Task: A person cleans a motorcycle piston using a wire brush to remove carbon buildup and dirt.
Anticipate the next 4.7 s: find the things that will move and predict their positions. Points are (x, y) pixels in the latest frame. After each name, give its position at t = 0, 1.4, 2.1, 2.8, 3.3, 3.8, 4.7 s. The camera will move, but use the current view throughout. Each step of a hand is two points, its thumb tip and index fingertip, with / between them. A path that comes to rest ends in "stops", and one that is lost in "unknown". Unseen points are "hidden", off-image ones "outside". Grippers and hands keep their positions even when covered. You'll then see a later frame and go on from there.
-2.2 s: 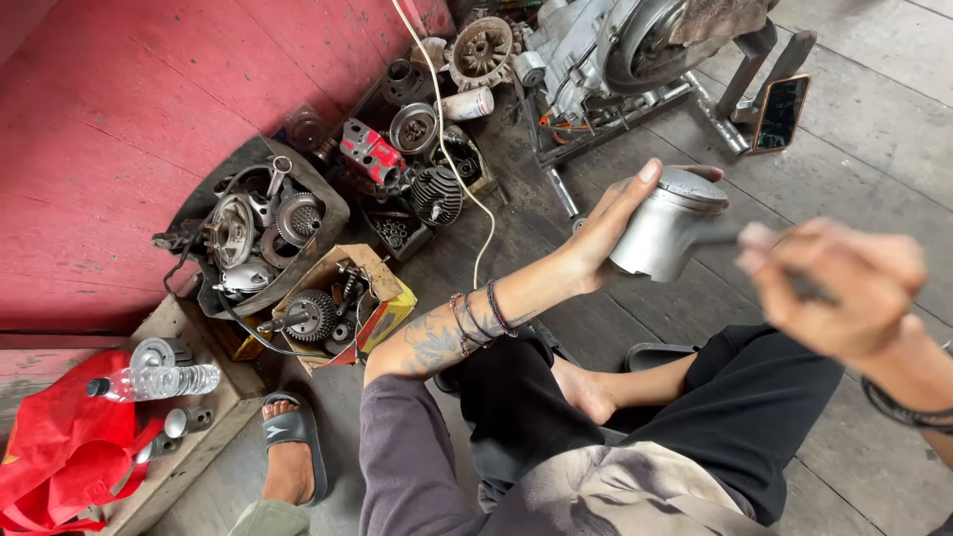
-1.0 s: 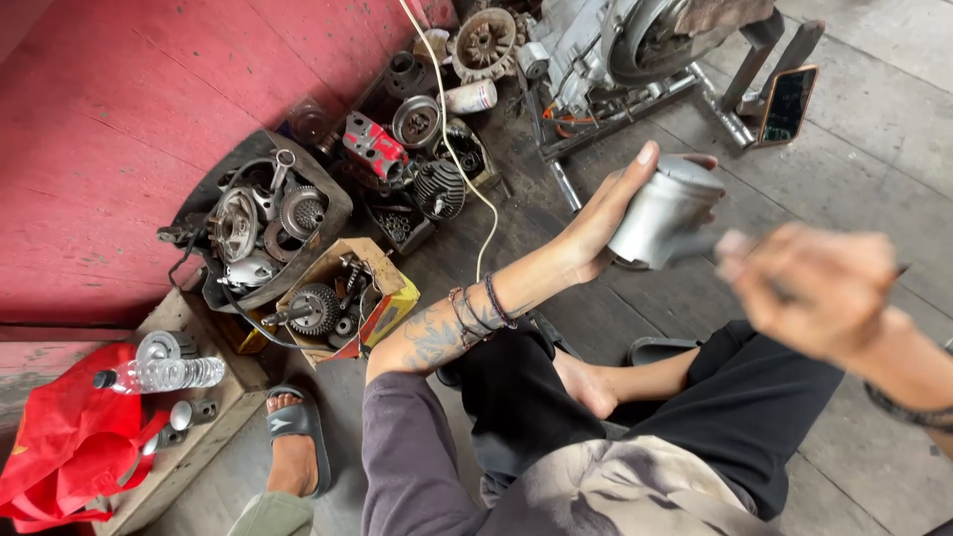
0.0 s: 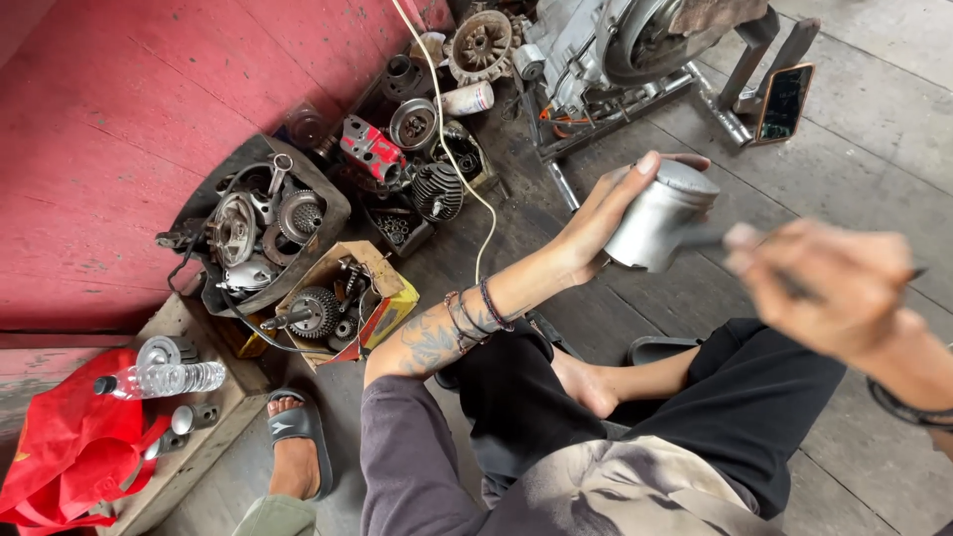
silver motorcycle piston: (660, 214) (658, 209) (664, 214) (644, 206) (646, 214) (659, 213) (636, 234)
black-handled wire brush: (786, 253) (752, 284) (780, 249) (753, 279) (762, 264) (811, 217) (747, 241)
left hand: (652, 160)/(705, 166) (664, 169)/(703, 167) (678, 199)/(706, 167) (643, 169)/(691, 154) (620, 157)/(690, 159) (646, 181)/(674, 131) (623, 229)/(685, 194)
right hand: (744, 249)/(744, 237) (710, 277)/(710, 283) (759, 244)/(766, 232) (705, 280)/(715, 278) (708, 263)/(720, 266) (749, 225)/(754, 225) (697, 268)/(705, 271)

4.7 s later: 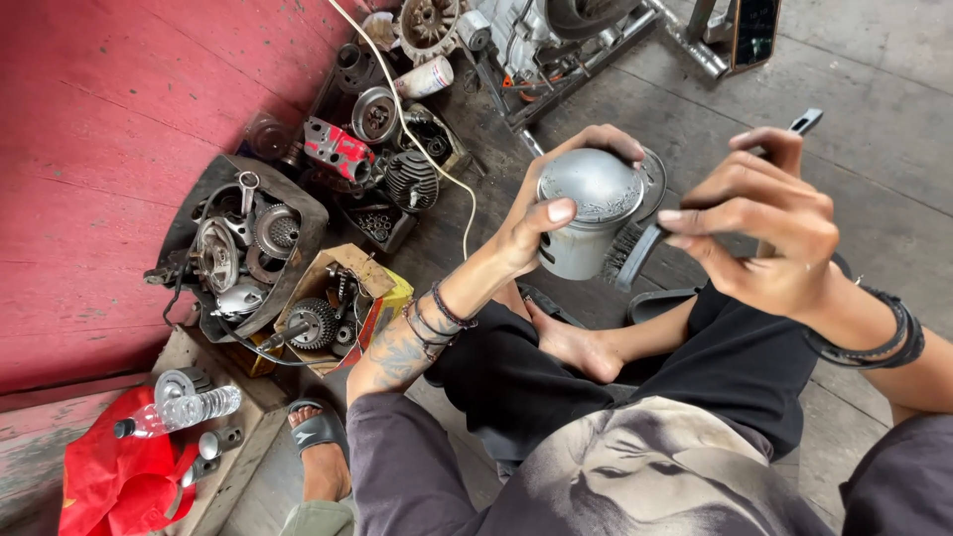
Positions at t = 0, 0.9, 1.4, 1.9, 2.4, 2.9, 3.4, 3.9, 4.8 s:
silver motorcycle piston: (587, 213) (584, 206) (580, 199) (577, 201) (578, 208) (581, 205) (570, 218) (574, 204) (588, 189)
black-handled wire brush: (712, 194) (720, 153) (737, 137) (727, 148) (709, 199) (733, 187) (713, 204) (717, 196) (745, 227)
left hand: (568, 213)/(634, 159) (573, 221)/(624, 163) (574, 217)/(620, 152) (568, 224)/(617, 151) (569, 229)/(618, 157) (568, 222)/(623, 153) (527, 208)/(622, 167) (544, 179)/(616, 136) (597, 176)/(617, 111)
right hand: (666, 230)/(673, 233) (678, 196)/(686, 191) (683, 184)/(690, 179) (673, 191)/(679, 186) (646, 244)/(653, 249) (660, 226)/(667, 228) (651, 240)/(655, 243) (653, 230)/(654, 228) (668, 227)/(683, 237)

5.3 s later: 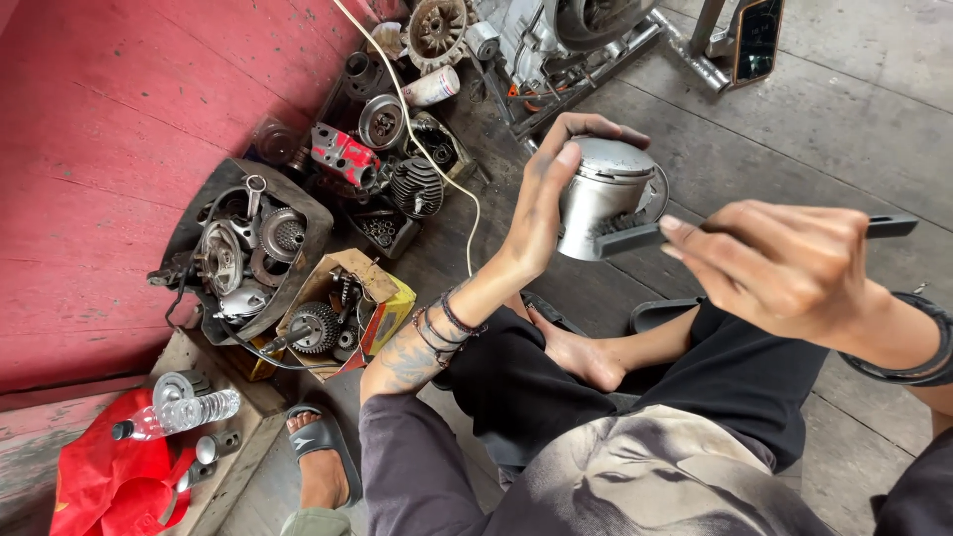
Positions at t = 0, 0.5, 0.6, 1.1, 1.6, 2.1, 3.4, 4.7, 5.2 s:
silver motorcycle piston: (602, 198) (604, 199) (604, 197) (606, 190) (572, 180) (594, 207) (616, 207) (613, 196) (614, 197)
black-handled wire brush: (749, 232) (734, 240) (750, 226) (782, 185) (834, 155) (838, 160) (812, 155) (774, 224) (799, 211)
left hand: (575, 151)/(614, 133) (576, 158)/(612, 135) (572, 158)/(610, 132) (606, 216)/(613, 105) (527, 172)/(625, 73) (576, 253)/(637, 87) (547, 177)/(628, 147) (590, 201)/(597, 139) (584, 196)/(597, 139)
right hand: (680, 224)/(682, 230) (661, 240)/(662, 241) (676, 225)/(677, 223) (709, 178)/(715, 168) (772, 160)/(802, 139) (789, 171)/(811, 145) (711, 187)/(741, 185) (673, 242)/(702, 224) (706, 222)/(741, 208)

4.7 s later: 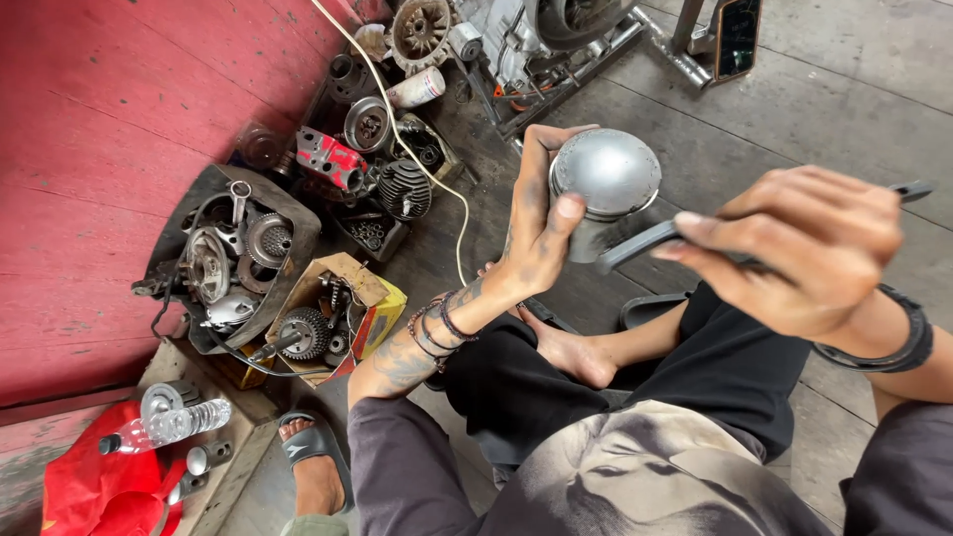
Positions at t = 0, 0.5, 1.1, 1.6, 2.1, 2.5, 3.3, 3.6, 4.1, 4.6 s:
silver motorcycle piston: (603, 194) (604, 194) (612, 198) (609, 202) (611, 216) (611, 207) (604, 202) (607, 198) (589, 206) (584, 210)
black-handled wire brush: (759, 220) (783, 208) (765, 229) (812, 204) (815, 211) (799, 230) (758, 245) (740, 244) (771, 212) (754, 224)
left hand: (580, 198)/(586, 138) (575, 193)/(587, 138) (588, 202)/(594, 136) (574, 200)/(595, 145) (565, 197)/(614, 164) (579, 212)/(600, 149) (562, 196)/(592, 146) (583, 201)/(595, 143) (599, 231)/(621, 139) (565, 177)/(611, 142)
right hand: (662, 239)/(690, 221) (694, 219)/(728, 206) (677, 243)/(706, 228) (716, 218)/(762, 201) (726, 226)/(762, 209) (704, 243)/(740, 231) (670, 262)/(691, 250) (654, 261)/(678, 250) (681, 212)/(721, 203) (661, 238)/(684, 221)

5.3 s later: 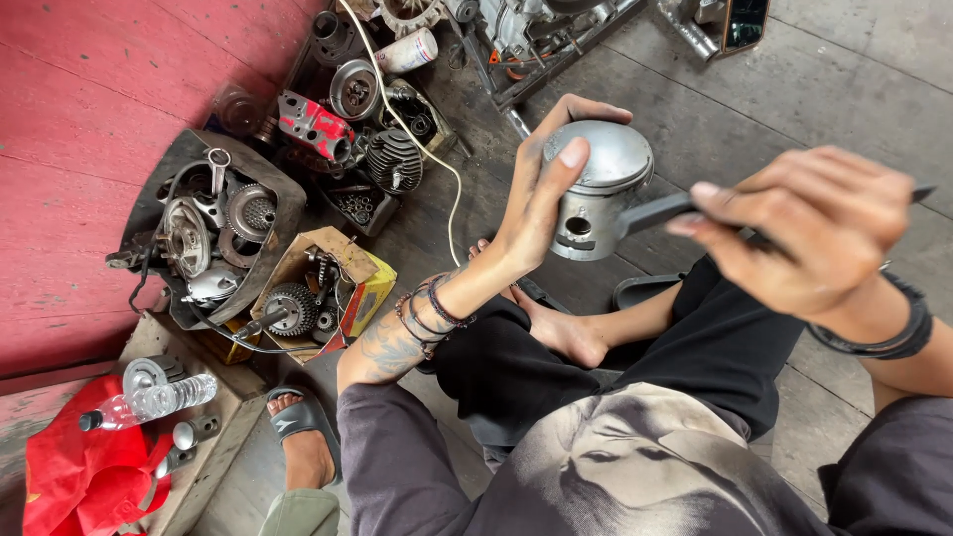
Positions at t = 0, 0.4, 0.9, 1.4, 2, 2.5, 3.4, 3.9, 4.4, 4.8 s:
black-handled wire brush: (771, 203) (721, 236) (766, 182) (751, 210) (773, 188) (777, 204) (772, 207) (742, 229) (757, 213) (726, 245)
left hand: (580, 149)/(623, 121) (558, 133)/(615, 118) (576, 136)/(627, 114) (555, 127)/(626, 116) (561, 147)/(622, 131) (583, 156)/(640, 140) (560, 158)/(627, 131) (545, 137)/(622, 112) (544, 124)/(627, 120) (550, 132)/(622, 117)
right hand: (671, 210)/(712, 197) (632, 251)/(657, 239) (685, 186)/(727, 179) (671, 228)/(698, 207) (709, 192)/(730, 186) (711, 224)/(729, 212) (684, 223)/(711, 208) (665, 216)/(677, 214) (680, 214)/(698, 201) (651, 251)/(667, 246)

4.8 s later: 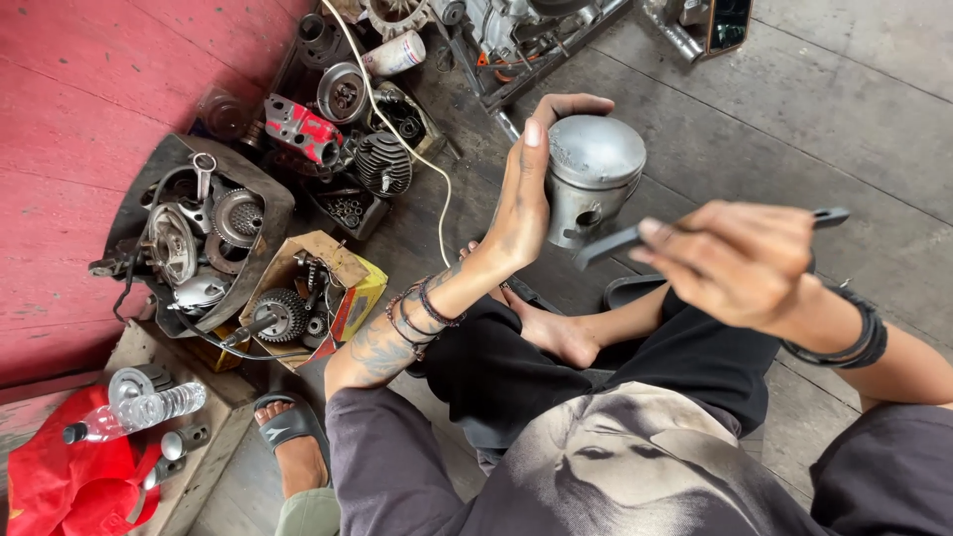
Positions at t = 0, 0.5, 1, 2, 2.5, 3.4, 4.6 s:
silver motorcycle piston: (593, 180) (596, 173) (599, 185) (576, 199) (596, 182) (577, 178) (574, 184)
black-handled wire brush: (712, 232) (697, 226) (690, 239) (696, 228) (728, 166) (715, 200) (690, 244)
left hand: (530, 125)/(603, 107) (570, 135)/(598, 97) (595, 167)/(598, 102) (555, 128)/(598, 149) (570, 128)/(608, 104) (542, 97)/(620, 125) (565, 132)/(602, 125)
right hand: (638, 241)/(654, 235) (637, 228)/(656, 217) (632, 246)/(648, 231) (630, 242)/(637, 226) (679, 163)/(699, 154) (648, 205)/(659, 185) (624, 256)/(637, 246)

